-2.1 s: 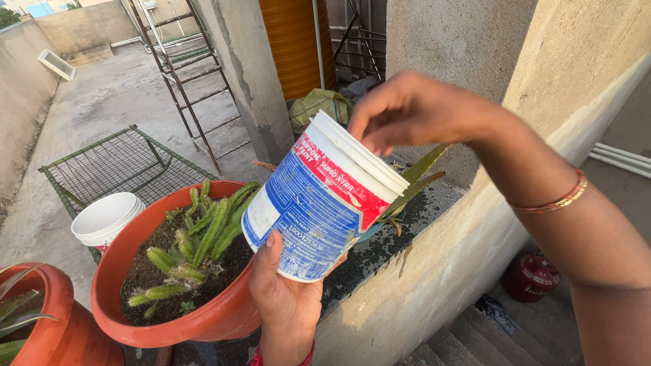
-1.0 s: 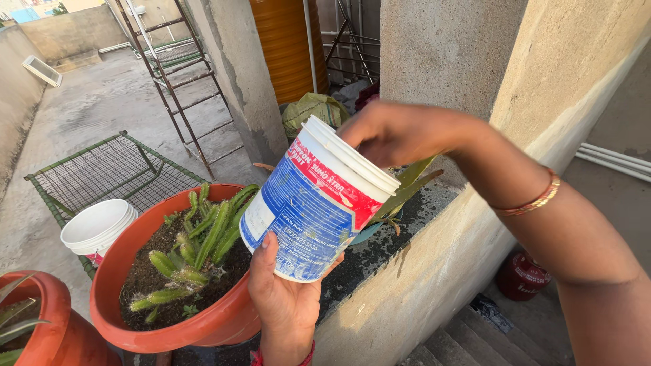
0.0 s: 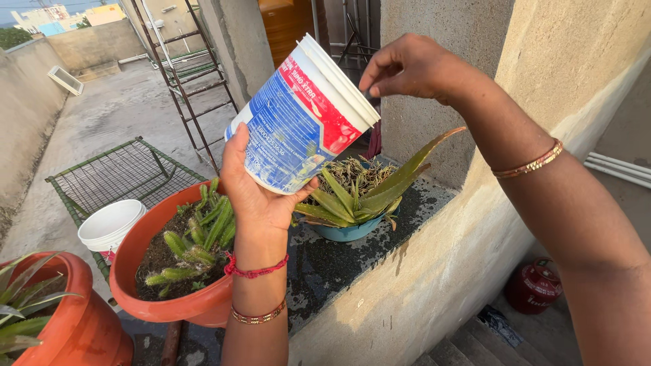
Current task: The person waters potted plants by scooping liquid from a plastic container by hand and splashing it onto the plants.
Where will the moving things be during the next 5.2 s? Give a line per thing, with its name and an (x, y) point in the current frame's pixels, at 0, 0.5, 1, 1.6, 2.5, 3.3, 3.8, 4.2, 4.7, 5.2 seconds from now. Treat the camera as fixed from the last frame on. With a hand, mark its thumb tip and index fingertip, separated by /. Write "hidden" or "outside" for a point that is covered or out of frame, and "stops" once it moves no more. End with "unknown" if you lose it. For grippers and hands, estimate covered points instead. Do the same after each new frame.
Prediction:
white plastic paint bucket with blue and red label: (300, 117) (295, 120) (291, 117) (272, 128) (285, 143) (297, 147) (293, 148) (306, 147) (293, 150) (289, 151)
left hand: (235, 125)/(275, 117) (234, 123)/(269, 117) (221, 127)/(259, 120) (199, 141)/(241, 132) (218, 153)/(256, 142) (232, 161)/(267, 148) (228, 167)/(263, 152) (238, 166)/(277, 153) (227, 173)/(264, 157) (221, 172)/(260, 154)
right hand: (377, 102)/(366, 90) (323, 135)/(302, 110) (350, 98)/(339, 86) (366, 91)/(360, 85) (333, 143)/(308, 128) (339, 157)/(317, 136) (379, 121)/(368, 110) (344, 164)/(311, 114) (347, 138)/(329, 125) (358, 110)/(350, 104)

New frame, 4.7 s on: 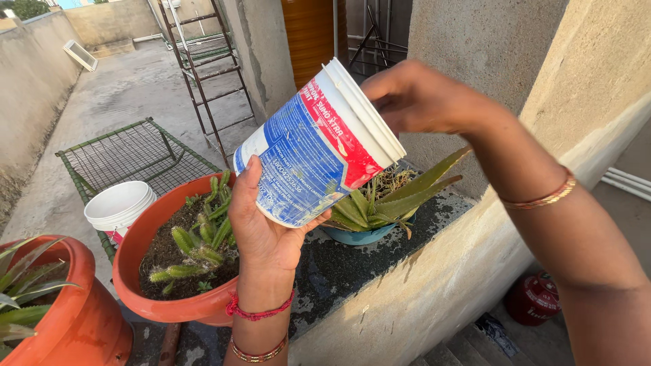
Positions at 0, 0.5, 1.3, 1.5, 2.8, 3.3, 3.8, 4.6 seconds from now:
white plastic paint bucket with blue and red label: (317, 144) (314, 144) (309, 150) (316, 152) (315, 150) (320, 155) (328, 156) (327, 160)
left hand: (248, 163)/(285, 148) (242, 162)/(281, 145) (242, 165)/(281, 152) (248, 169)/(284, 153) (249, 169)/(285, 152) (258, 171)/(288, 156) (266, 174)/(298, 157) (262, 175)/(294, 157)
right hand: (374, 135)/(355, 120) (387, 107)/(379, 100) (387, 99)/(381, 91) (398, 90)/(393, 79) (378, 93)/(373, 84) (350, 174)/(329, 145) (402, 127)/(391, 118) (398, 143)/(379, 131)

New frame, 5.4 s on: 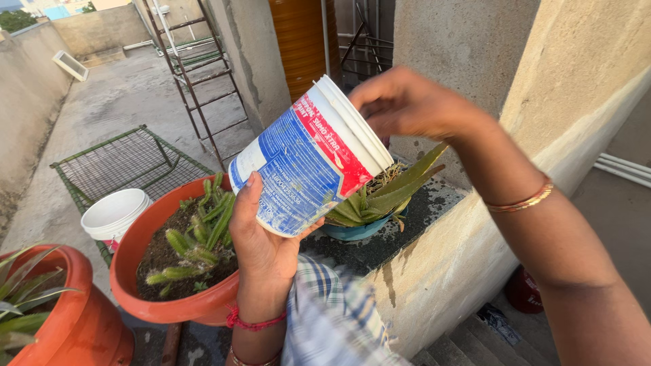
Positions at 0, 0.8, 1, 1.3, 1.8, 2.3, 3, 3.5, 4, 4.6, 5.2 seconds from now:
white plastic paint bucket with blue and red label: (309, 159) (314, 159) (333, 165) (326, 165) (323, 186) (321, 191) (289, 209) (199, 290) outside outside outside
left hand: (248, 179)/(280, 163) (250, 184)/(283, 164) (269, 186)/(301, 162) (260, 188)/(297, 167) (265, 209)/(293, 184) (267, 220)/(285, 189) (225, 258)/(247, 218) outside/(140, 326) outside outside outside
right hand: (364, 138)/(348, 124) (373, 130)/(358, 114) (354, 174)/(332, 153) (392, 97)/(384, 92) (358, 185)/(338, 163) (361, 171)/(349, 166) (377, 174)/(367, 161) (296, 260)/(275, 238) (258, 270)/(255, 252) (266, 268)/(265, 252) (287, 263)/(289, 251)

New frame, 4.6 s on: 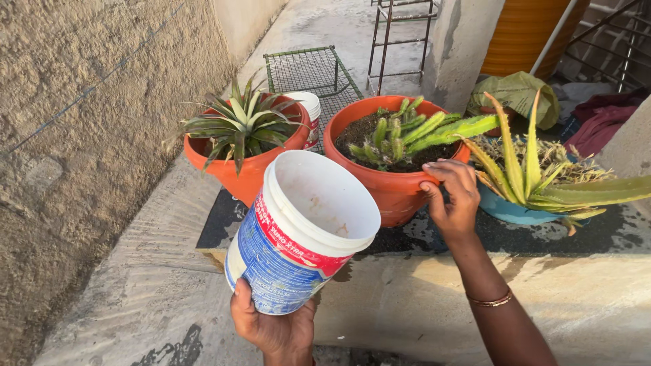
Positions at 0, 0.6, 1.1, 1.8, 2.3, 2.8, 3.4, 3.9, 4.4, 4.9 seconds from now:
white plastic paint bucket with blue and red label: (302, 233) (309, 205) (344, 193) (346, 179) (337, 177) (342, 179) (346, 173) (348, 175) (341, 176) (348, 178)
left hand: (236, 284)/(263, 243) (245, 227)/(270, 205) (291, 202)/(313, 188) (296, 187)/(323, 176) (291, 186)/(317, 176) (294, 189)/(320, 179) (294, 179)/(325, 171) (298, 179)/(326, 170) (292, 181)/(320, 173) (296, 182)/(326, 175)
right hand: (422, 181)/(428, 168) (437, 189)/(443, 181) (372, 195)/(358, 179) (378, 190)/(359, 170) (435, 144)/(427, 134) (393, 171)/(380, 160) (382, 190)/(370, 175) (378, 192)/(364, 174) (444, 134)/(432, 124) (407, 146)/(401, 139)

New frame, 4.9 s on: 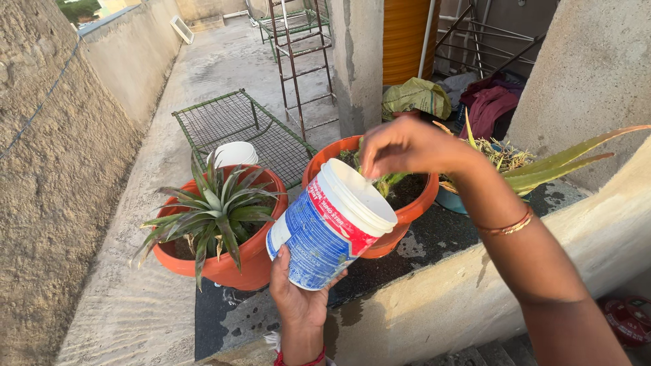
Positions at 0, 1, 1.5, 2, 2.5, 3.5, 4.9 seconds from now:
white plastic paint bucket with blue and red label: (329, 225) (326, 225) (319, 224) (324, 222) (323, 221) (313, 226) (322, 229)
left hand: (279, 249)/(303, 228) (278, 247)/(302, 228) (270, 249)/(294, 228) (274, 244)/(300, 221) (271, 245)/(297, 222) (258, 249)/(285, 225) (267, 251)/(295, 228)
right hand: (378, 179)/(370, 175) (370, 209)/(354, 201) (382, 166)/(367, 155) (349, 214)/(335, 197) (346, 248)/(322, 228) (360, 172)/(351, 168) (371, 180)/(361, 175)

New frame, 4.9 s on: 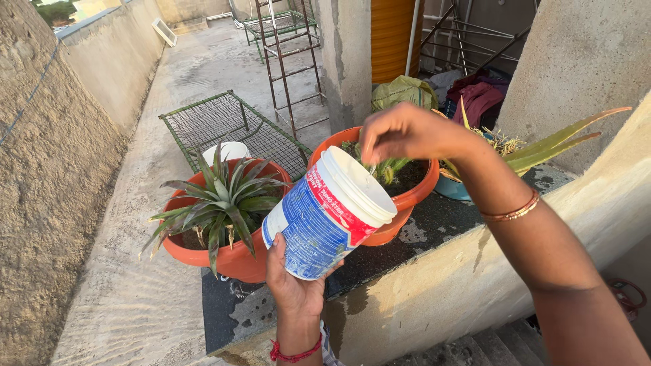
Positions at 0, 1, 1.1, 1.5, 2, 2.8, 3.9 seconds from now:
white plastic paint bucket with blue and red label: (328, 213) (322, 209) (325, 207) (312, 211) (319, 216) (317, 219) (325, 221)
right hand: (374, 163)/(365, 159) (366, 181)/(354, 173) (355, 218)/(337, 205) (394, 129)/(381, 129) (358, 186)/(344, 182) (376, 152)/(367, 149) (344, 240)/(322, 224)

